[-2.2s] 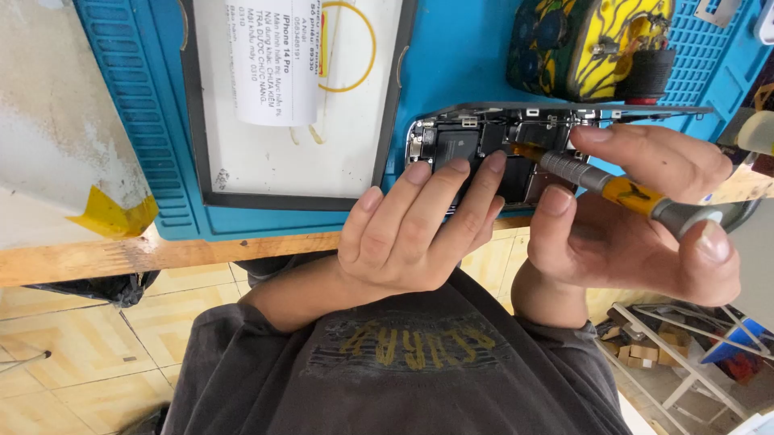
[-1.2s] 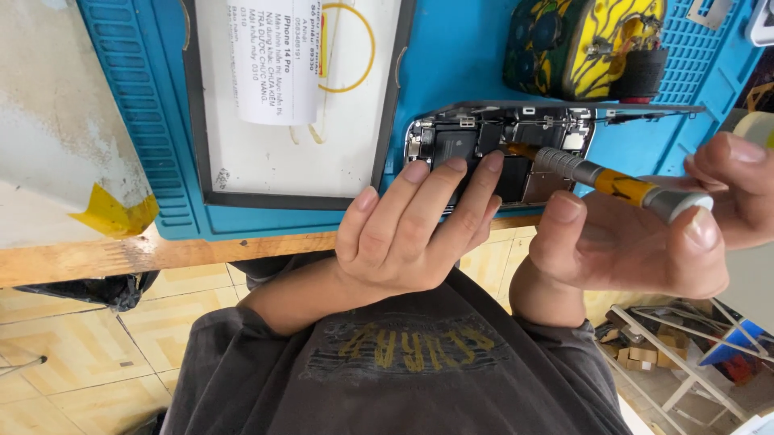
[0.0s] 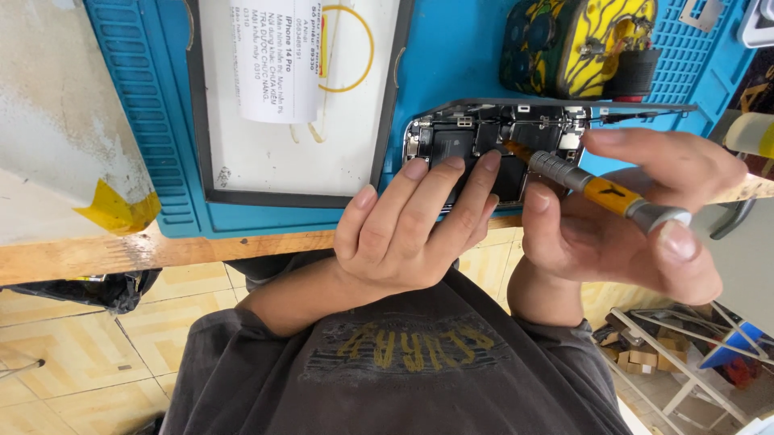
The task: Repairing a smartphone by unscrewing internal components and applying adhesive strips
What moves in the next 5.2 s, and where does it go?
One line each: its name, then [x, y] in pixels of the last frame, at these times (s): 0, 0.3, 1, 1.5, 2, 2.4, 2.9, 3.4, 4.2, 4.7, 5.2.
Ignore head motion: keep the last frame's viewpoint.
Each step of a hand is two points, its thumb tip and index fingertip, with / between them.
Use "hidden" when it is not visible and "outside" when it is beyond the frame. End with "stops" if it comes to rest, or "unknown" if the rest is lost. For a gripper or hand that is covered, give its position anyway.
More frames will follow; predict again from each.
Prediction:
silver and yellow precision screwdriver: [593, 187] [598, 183] [594, 180] [587, 177] [582, 176] [588, 175] [589, 174] [583, 180] [596, 180] [594, 179] [590, 177]
right hand: [539, 193]/[655, 238] [564, 185]/[659, 225] [528, 191]/[650, 228] [553, 187]/[647, 218] [540, 183]/[641, 210] [544, 190]/[654, 221] [553, 180]/[647, 212] [540, 184]/[629, 224] [556, 192]/[652, 230] [562, 201]/[651, 220] [532, 209]/[645, 222]

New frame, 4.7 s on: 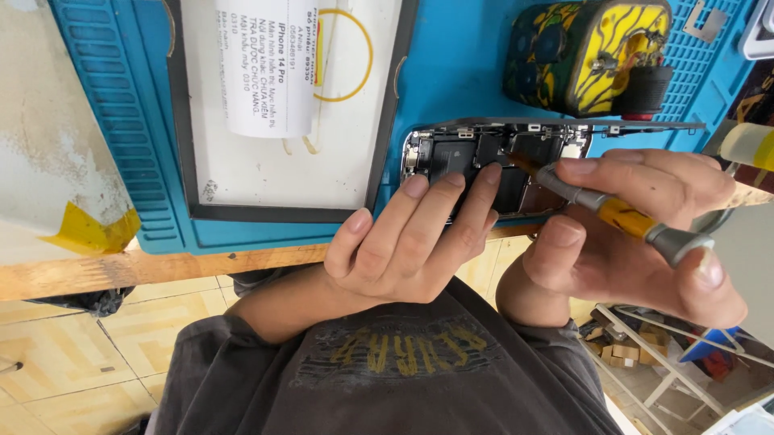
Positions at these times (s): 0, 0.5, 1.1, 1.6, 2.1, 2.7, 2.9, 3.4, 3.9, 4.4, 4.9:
silver and yellow precision screwdriver: [606, 208] [603, 207] [606, 201] [606, 204] [618, 204] outside outside outside outside outside outside
left hand: [495, 222]/[497, 172] [499, 219]/[499, 174] [496, 221]/[498, 172] [497, 219]/[497, 174] [506, 212]/[503, 172] [535, 244]/[520, 196] [541, 259]/[530, 209] [539, 286]/[539, 275] outside outside outside
right hand: [569, 224]/[674, 262] [538, 235]/[667, 263] [555, 226]/[676, 258] [571, 202]/[674, 251] [566, 202]/[693, 256] [730, 187]/outside [755, 187]/outside [761, 162]/outside outside [732, 418]/outside [720, 398]/outside

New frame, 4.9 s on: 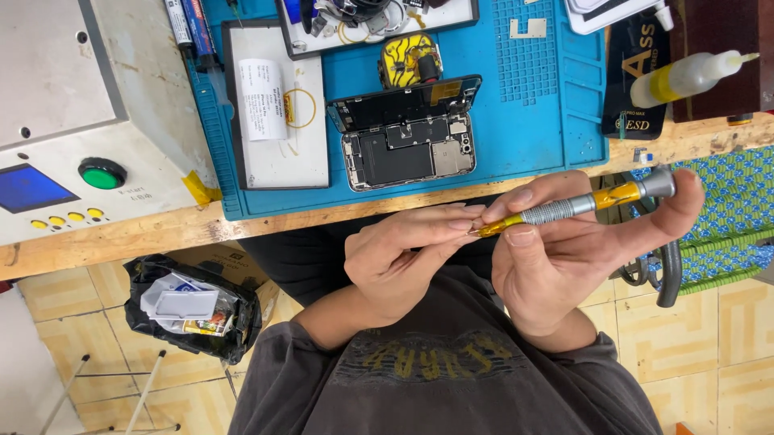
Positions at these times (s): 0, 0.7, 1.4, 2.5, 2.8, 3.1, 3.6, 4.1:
silver and yellow precision screwdriver: [574, 205] [575, 209] [573, 204] [396, 121] [398, 119] [394, 118] [382, 123] [379, 126]
left hand: [471, 242]/[459, 231] [473, 242]/[459, 228] [475, 231]/[459, 208] [371, 194]/[359, 192] [371, 194]/[358, 191] stops
right hand: [519, 212]/[678, 186] [522, 211]/[677, 194] [518, 213]/[673, 187] [397, 136]/[400, 113] [398, 132]/[404, 108] [395, 131]/[401, 105] [389, 136]/[379, 115] [389, 149]/[369, 126]

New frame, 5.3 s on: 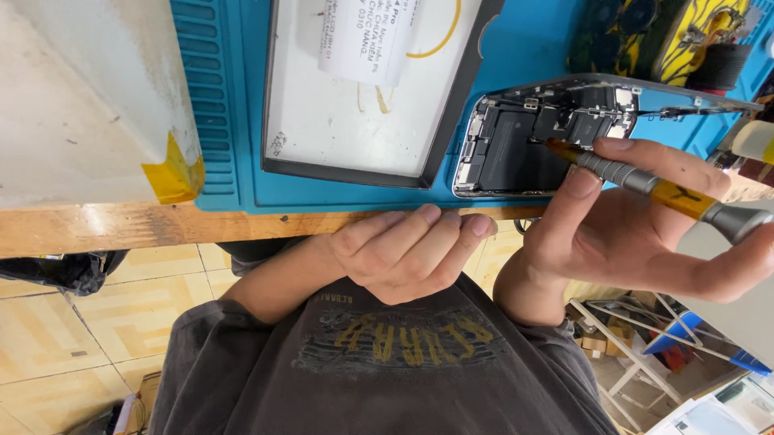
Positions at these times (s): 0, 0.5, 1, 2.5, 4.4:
right hand: [600, 168]/[763, 240] [605, 169]/[761, 248] [603, 172]/[763, 252] [616, 210]/[755, 253] outside

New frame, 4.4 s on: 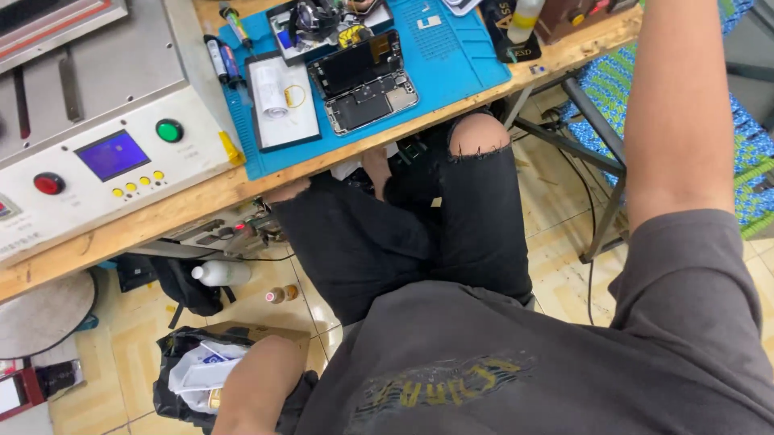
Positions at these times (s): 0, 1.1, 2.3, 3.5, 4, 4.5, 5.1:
right hand: [549, 25]/outside [358, 159]/[349, 149] outside outside outside outside outside

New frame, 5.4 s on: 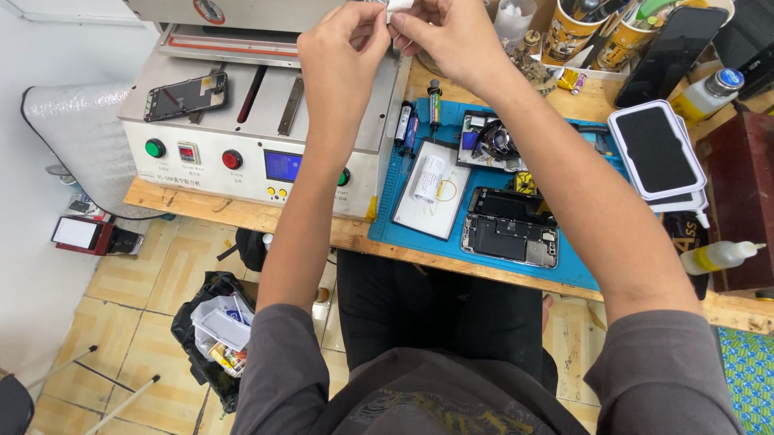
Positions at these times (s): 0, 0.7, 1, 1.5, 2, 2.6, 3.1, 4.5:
white sheet of small stickers: [395, 5] [395, 11] [392, 14] [402, 25] hidden hidden hidden hidden
tiny adhesive sticker: hidden hidden hidden hidden [506, 262] [508, 264] [506, 260] [506, 225]
left hand: [382, 22]/[388, 18] [383, 18]/[388, 15] [380, 15]/[383, 18] [374, 26]/[378, 26] [503, 265]/[504, 257] [504, 260]/[506, 252] [503, 255]/[503, 245] [483, 240]/[483, 238]
right hand: [394, 20]/[393, 20] [395, 21]/[392, 23] [395, 22]/[392, 26] [420, 30]/[414, 37] [527, 277]/[528, 274] [518, 269]/[521, 265] [511, 265]/[515, 264] [512, 223]/[515, 227]

